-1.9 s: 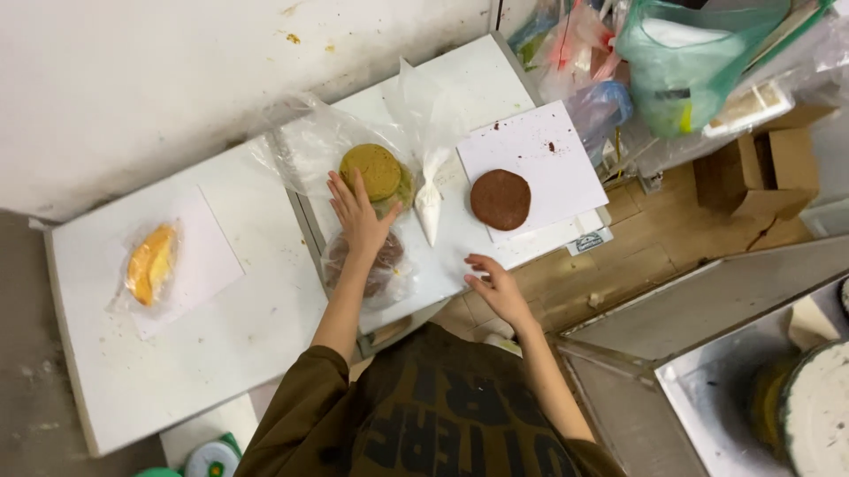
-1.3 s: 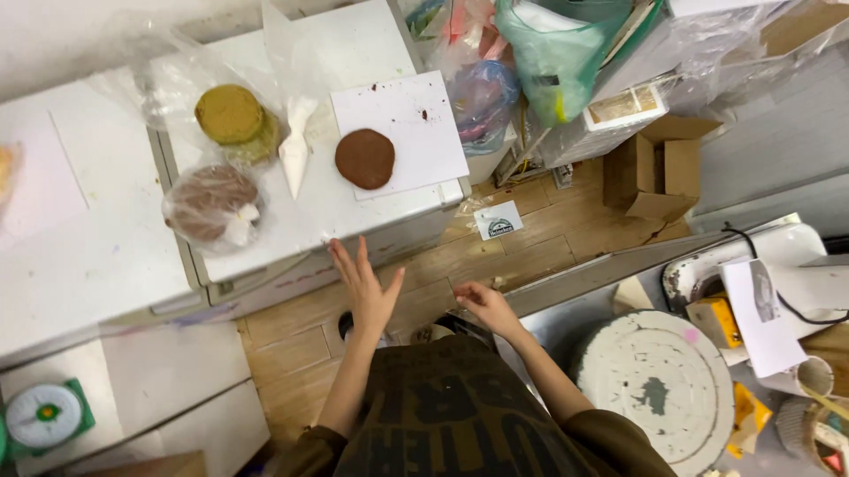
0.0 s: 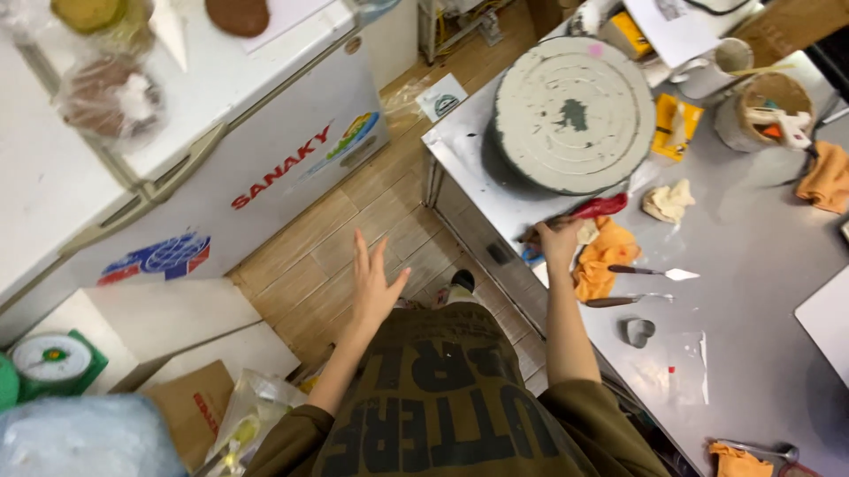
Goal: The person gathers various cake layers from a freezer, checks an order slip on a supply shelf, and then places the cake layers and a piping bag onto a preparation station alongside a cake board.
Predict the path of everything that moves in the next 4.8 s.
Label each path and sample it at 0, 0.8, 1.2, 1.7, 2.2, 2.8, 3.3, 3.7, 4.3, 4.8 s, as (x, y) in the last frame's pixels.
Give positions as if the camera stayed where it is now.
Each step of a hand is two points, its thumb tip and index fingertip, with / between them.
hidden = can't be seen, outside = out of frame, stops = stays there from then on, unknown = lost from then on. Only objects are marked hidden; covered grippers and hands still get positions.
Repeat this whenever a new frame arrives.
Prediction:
long serrated knife with wooden handle: (560, 223) (711, 221) (714, 207) (728, 128) (696, 184) (720, 215) (738, 131) outside outside outside
small crumpled beige tissue: (586, 232) (594, 226) (644, 230) (641, 183) (680, 130) (669, 155) (696, 167) stops
left hand: (407, 270)/(382, 238) (585, 234)/(580, 216) (645, 225)/(645, 219) (651, 194)/(646, 176) (697, 140)/(691, 115) (660, 178)/(675, 151) (677, 183)/(674, 194) (751, 204)/(746, 210) (781, 222)/(775, 229) (769, 221)/(763, 228)
right hand: (538, 219)/(563, 216) (660, 288)/(660, 285) (636, 266)/(634, 265) (637, 209)/(641, 209) (616, 258)/(622, 257) (630, 275)/(630, 277) (672, 225)/(683, 214) outside outside outside

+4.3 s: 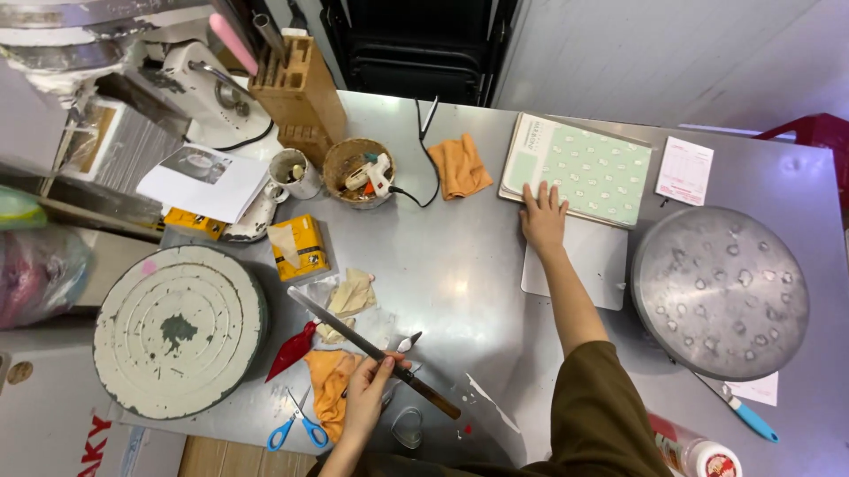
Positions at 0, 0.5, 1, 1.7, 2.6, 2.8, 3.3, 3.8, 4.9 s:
long serrated knife with wooden handle: (374, 352) (372, 353) (389, 346) (383, 350) outside outside outside outside outside
left hand: (389, 359)/(401, 357) (386, 360)/(398, 359) (401, 353)/(412, 352) (395, 357)/(406, 353) outside outside outside outside outside
right hand: (521, 212)/(525, 184) (526, 214)/(537, 176) (513, 210)/(514, 176) (471, 231)/(480, 201) outside outside outside outside outside

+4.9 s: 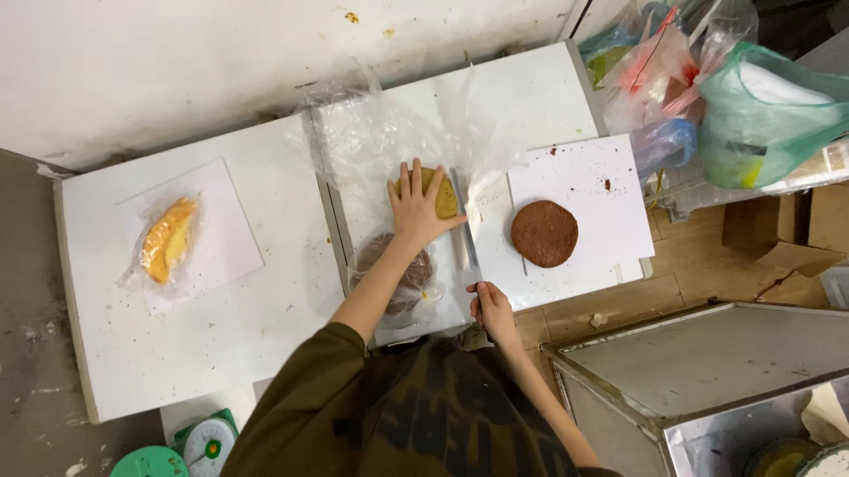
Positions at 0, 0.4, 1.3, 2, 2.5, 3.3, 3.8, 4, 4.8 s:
long serrated knife with wooden handle: (467, 241) (469, 225) (456, 190) (446, 209) (454, 242) (449, 237) (481, 304) (534, 301) (509, 222)
olive-green round cake layer with browned top: (424, 195) (428, 187) (426, 179) (426, 181) (423, 188) (418, 187) (429, 192) (423, 182) (560, 254)
left hand: (464, 217)/(440, 166) (451, 180)/(432, 151) (447, 176)/(432, 150) (448, 173)/(434, 149) (450, 174)/(433, 150) (446, 173)/(429, 148) (461, 229)/(445, 160) (451, 204)/(428, 145) (548, 292)/(577, 222)
right hand: (481, 282)/(468, 291) (481, 270)/(469, 282) (465, 223)/(460, 241) (455, 224)/(457, 246) (469, 276)/(470, 295) (456, 252)/(464, 268) (521, 340)/(526, 356) (545, 356)/(550, 358) (514, 346)/(518, 327)

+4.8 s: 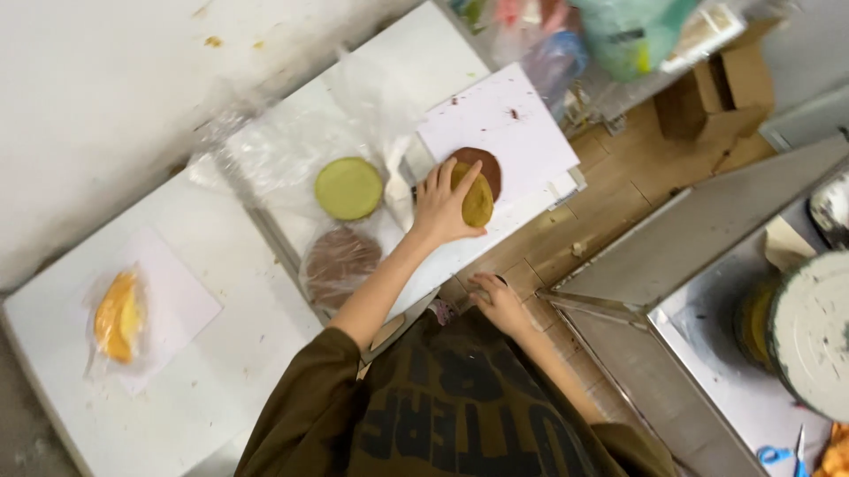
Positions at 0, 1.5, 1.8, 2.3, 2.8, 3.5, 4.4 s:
olive-green round cake layer with browned top: (464, 195) (502, 180) stops
white square cake board: hidden hidden hidden hidden outside (826, 369) outside
left hand: (479, 236)/(476, 164) outside outside outside outside (808, 442)/(775, 404) outside
right hand: (473, 297)/(471, 280) (571, 408)/(545, 404) outside outside unknown

